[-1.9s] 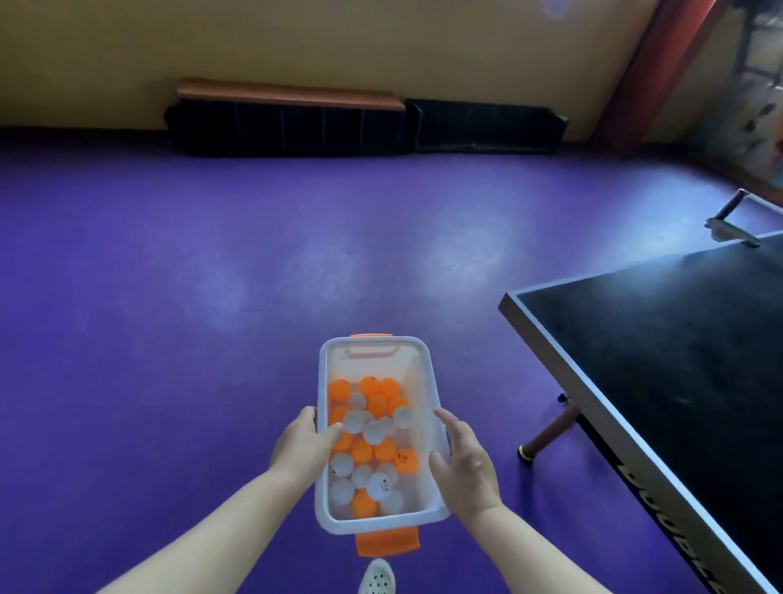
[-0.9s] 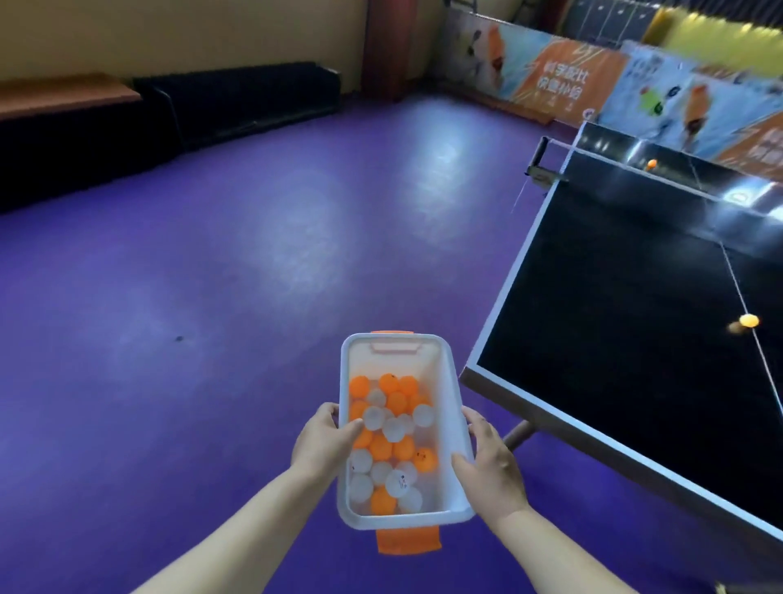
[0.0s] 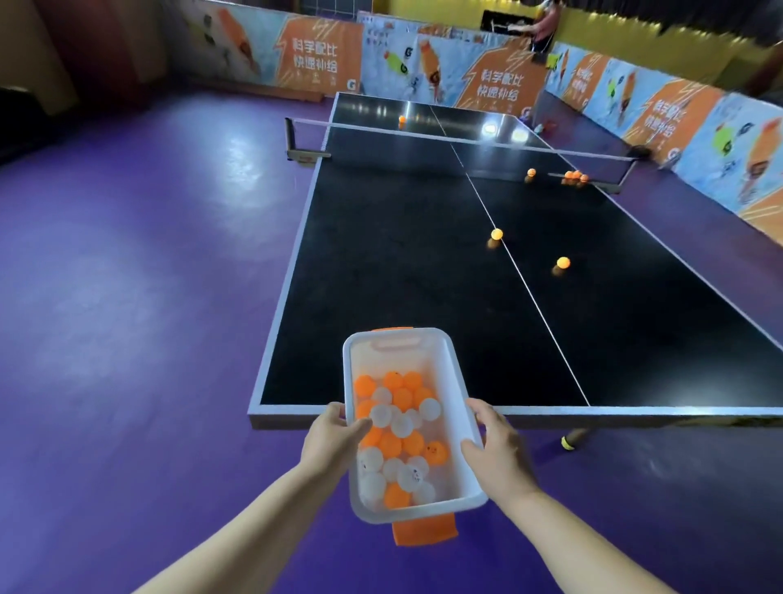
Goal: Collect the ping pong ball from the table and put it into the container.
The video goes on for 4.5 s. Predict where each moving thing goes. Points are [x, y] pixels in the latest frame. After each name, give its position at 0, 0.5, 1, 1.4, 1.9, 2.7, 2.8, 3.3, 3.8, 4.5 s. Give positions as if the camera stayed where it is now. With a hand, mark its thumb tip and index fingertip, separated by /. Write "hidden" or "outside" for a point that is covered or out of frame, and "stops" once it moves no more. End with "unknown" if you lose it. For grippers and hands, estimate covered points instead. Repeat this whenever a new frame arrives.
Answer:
clear plastic container with orange latches: [410, 424] [510, 343] [535, 284] [534, 261] [529, 262] [528, 261] [528, 259] [528, 261] [529, 260] [524, 267]
orange ping pong ball: [563, 262] [563, 262] [563, 262] [563, 262] [563, 262] hidden hidden hidden [531, 238] hidden
orange ping pong ball: [497, 234] [497, 234] [497, 234] [497, 234] [497, 234] [497, 234] [497, 234] [508, 220] [532, 226] hidden
left hand: [373, 421]/[360, 421] [482, 336]/[472, 335] [514, 274]/[505, 275] [516, 254]/[510, 252] [503, 256]/[503, 258] [497, 257]/[499, 257] [496, 257]/[500, 256] [495, 257]/[499, 257] [499, 257]/[505, 254] [498, 262]/[496, 265]
right hand: [469, 443]/[463, 400] [557, 357]/[555, 328] [571, 301]/[573, 283] [565, 272]/[560, 257] [562, 252]/[558, 251] [515, 225]/[507, 220] [506, 223]/[496, 215] [508, 214]/[508, 216] [533, 220]/[527, 216] [561, 267]/[562, 262]

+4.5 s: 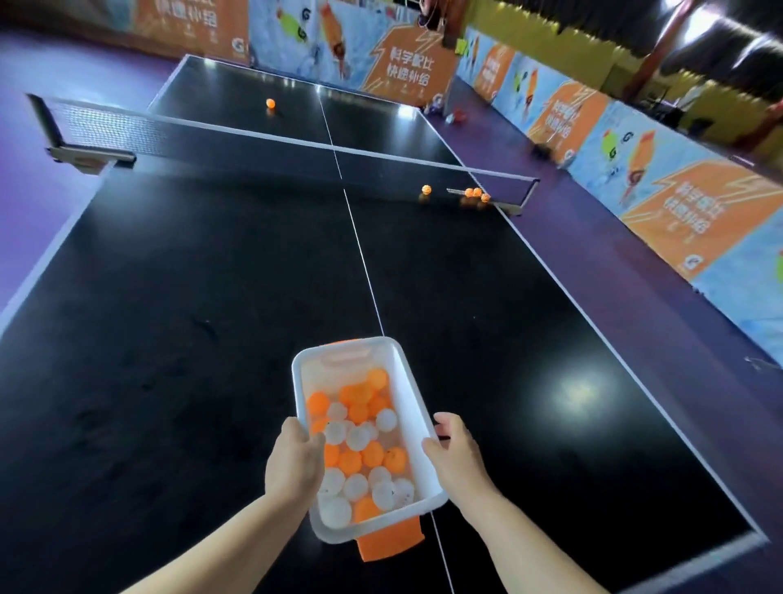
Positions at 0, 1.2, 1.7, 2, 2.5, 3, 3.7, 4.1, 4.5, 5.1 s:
clear plastic container with orange latches: [365, 438] hidden hidden hidden hidden outside outside outside outside [82, 29]
right hand: [426, 438]/[431, 414] outside unknown

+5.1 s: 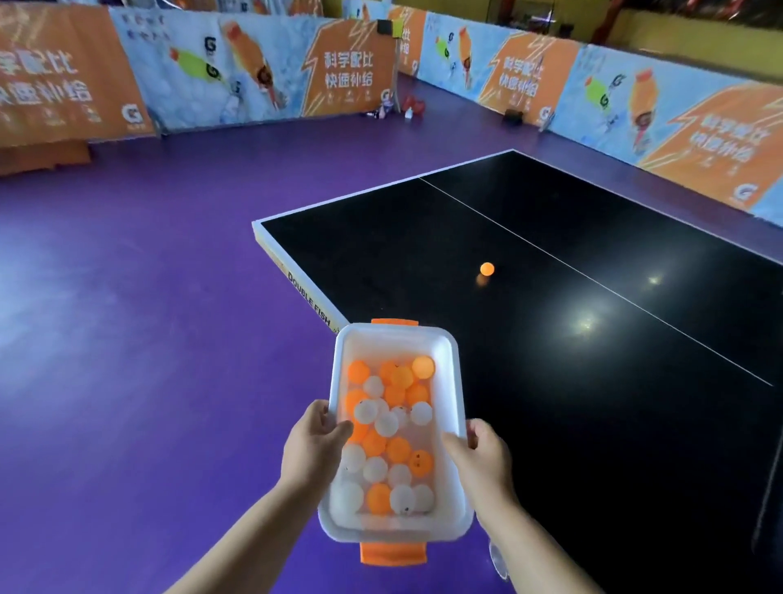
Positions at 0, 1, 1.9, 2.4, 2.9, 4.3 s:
clear plastic container with orange latches: [396, 432] [516, 280] [522, 296] [525, 290] [476, 266] [123, 158]
orange ping pong ball: [487, 268] [487, 268] [492, 268] [519, 297] hidden hidden
left hand: [351, 424]/[333, 432] [500, 258]/[497, 260] [501, 252]/[500, 250] [494, 242]/[496, 242] [404, 236]/[410, 235] [88, 166]/[85, 171]
right hand: [445, 437]/[450, 439] [547, 298]/[543, 305] [551, 305]/[553, 312] [554, 303]/[556, 311] [504, 273]/[502, 281] [156, 160]/[159, 156]

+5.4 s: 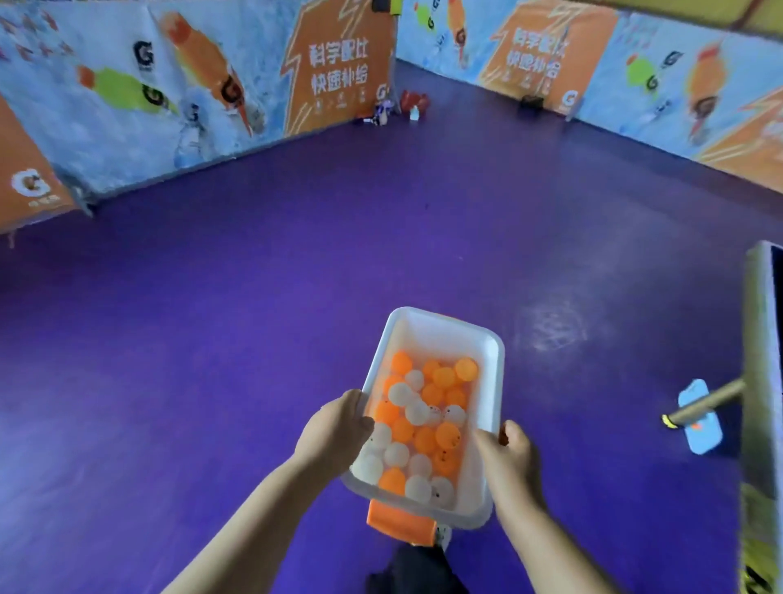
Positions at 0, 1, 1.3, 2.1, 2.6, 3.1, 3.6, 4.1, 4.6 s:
clear plastic container with orange latches: [427, 416] [600, 200] [645, 183] [729, 154] outside outside outside outside outside
left hand: [363, 419]/[360, 416] [569, 194]/[567, 198] [615, 172]/[611, 177] [705, 145]/[700, 152] [766, 129]/[760, 134] outside outside outside outside
right hand: [477, 428]/[495, 451] [626, 213]/[631, 218] [666, 201]/[668, 201] [749, 165]/[750, 164] outside outside outside outside outside

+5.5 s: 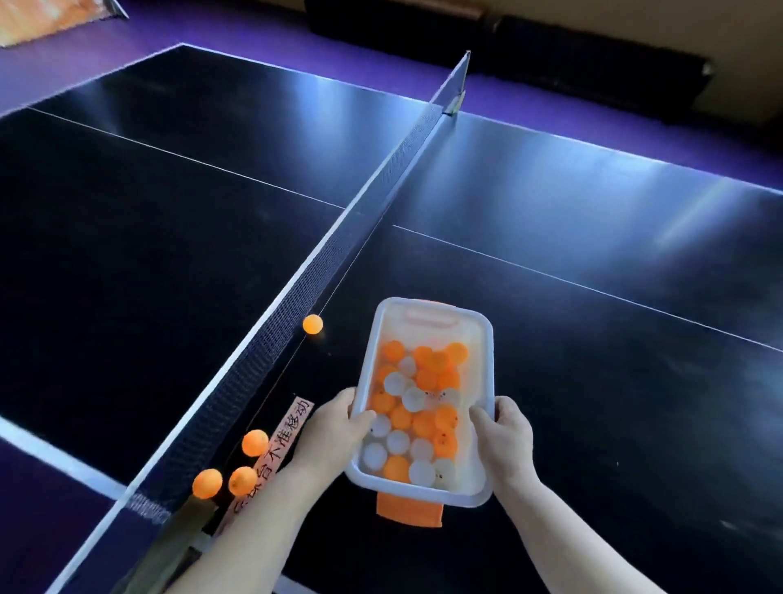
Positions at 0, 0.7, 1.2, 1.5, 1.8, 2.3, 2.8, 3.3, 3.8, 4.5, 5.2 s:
clear plastic container with orange latches: [427, 400] [414, 374] [416, 375] [418, 376] [416, 375] [415, 376] [419, 376] [415, 376] [416, 377] [414, 371] [485, 441]
orange ping pong ball: [242, 480] [242, 480] [242, 480] [242, 480] [242, 480] [239, 474] [365, 389] hidden hidden hidden hidden
orange ping pong ball: [254, 442] [254, 442] [254, 442] [254, 442] [254, 442] [254, 442] [254, 442] [278, 410] [305, 372] hidden hidden
left hand: [372, 410]/[381, 406] [316, 337]/[326, 328] [367, 353]/[366, 321] [226, 459]/[222, 430] [198, 514]/[209, 470] [227, 506]/[215, 493] [369, 396]/[346, 365] [272, 427]/[272, 404] [315, 368]/[300, 347] [369, 358]/[363, 338] [430, 412]/[441, 414]
right hand: [475, 410]/[477, 418] [455, 383]/[456, 394] [463, 385]/[458, 397] [464, 391]/[462, 403] [459, 391]/[458, 396] [458, 393]/[457, 399] [458, 395]/[459, 400] [460, 393]/[459, 401] [462, 391]/[461, 402] [465, 392]/[466, 404] [533, 482]/[533, 499]

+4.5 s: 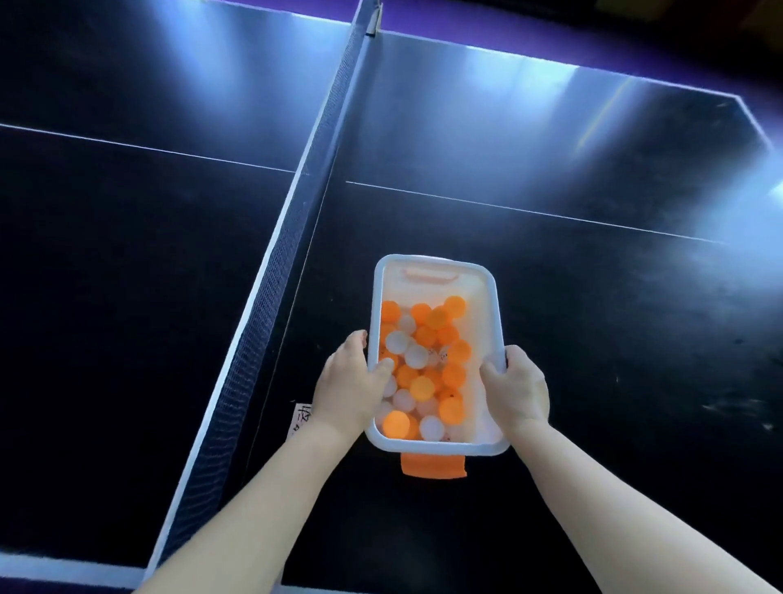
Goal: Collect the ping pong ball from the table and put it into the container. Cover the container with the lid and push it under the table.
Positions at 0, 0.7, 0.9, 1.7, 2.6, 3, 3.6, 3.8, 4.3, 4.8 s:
clear plastic container with orange latches: [436, 355] [540, 417] [654, 522] outside outside outside outside outside outside outside
left hand: [386, 355]/[369, 331] [483, 405]/[495, 404] [594, 501]/[614, 505] outside outside outside outside outside outside outside
right hand: [493, 363]/[496, 375] [590, 442]/[592, 458] [702, 553]/[702, 573] outside outside outside outside outside outside outside

